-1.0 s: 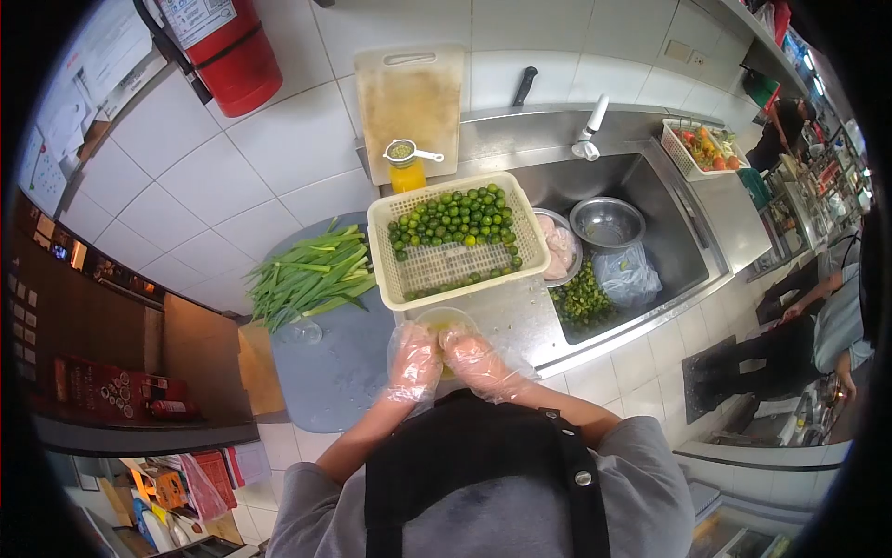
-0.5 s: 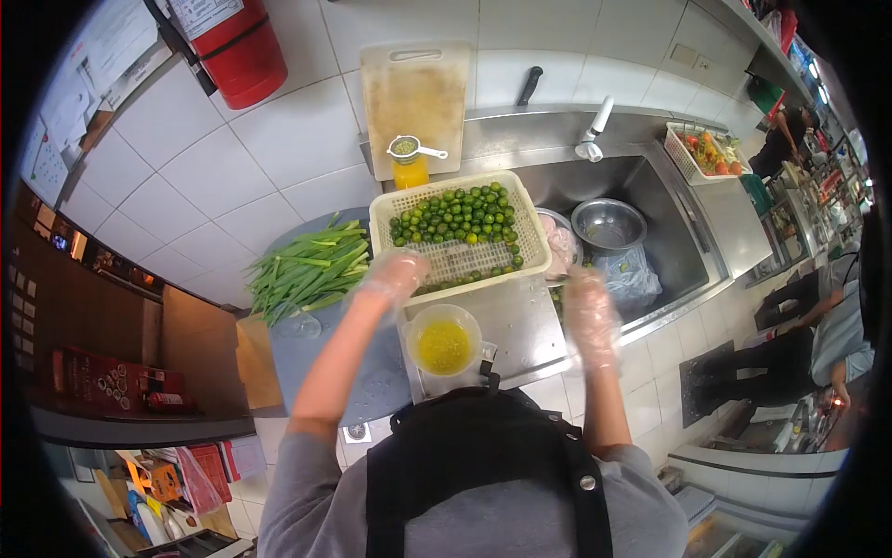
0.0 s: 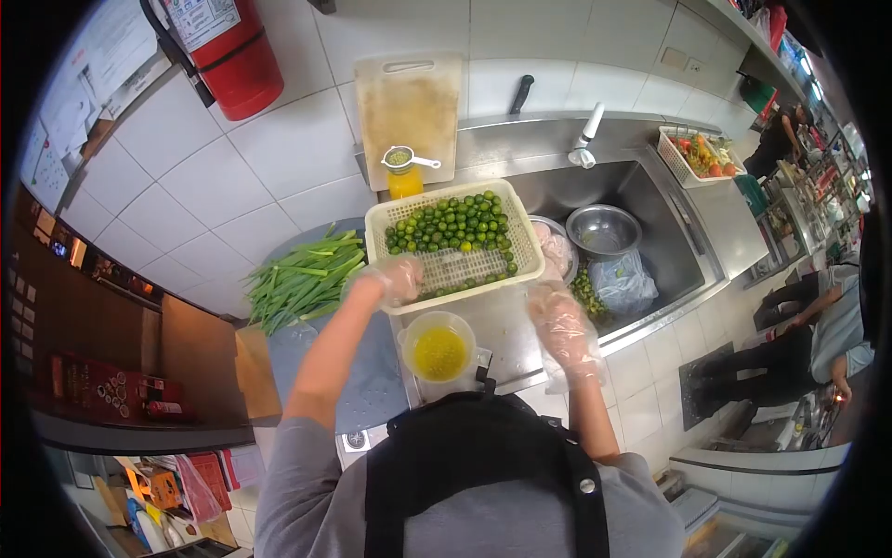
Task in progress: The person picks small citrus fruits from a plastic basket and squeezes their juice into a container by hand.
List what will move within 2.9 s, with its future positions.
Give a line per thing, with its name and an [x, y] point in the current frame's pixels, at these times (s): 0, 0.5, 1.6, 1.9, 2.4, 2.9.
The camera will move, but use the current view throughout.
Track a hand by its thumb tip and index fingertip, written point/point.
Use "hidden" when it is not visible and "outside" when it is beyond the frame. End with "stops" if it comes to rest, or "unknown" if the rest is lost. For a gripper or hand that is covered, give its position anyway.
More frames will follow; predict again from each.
left hand: [410, 289]/[417, 278] [437, 338]/[436, 318] [437, 347]/[435, 333] [437, 350]/[432, 339] [428, 354]/[431, 338] [421, 353]/[431, 338]
right hand: [536, 303]/[539, 288] [441, 330]/[435, 329] [440, 343]/[439, 334] [440, 340]/[441, 344] [437, 348]/[437, 348] [436, 347]/[439, 346]

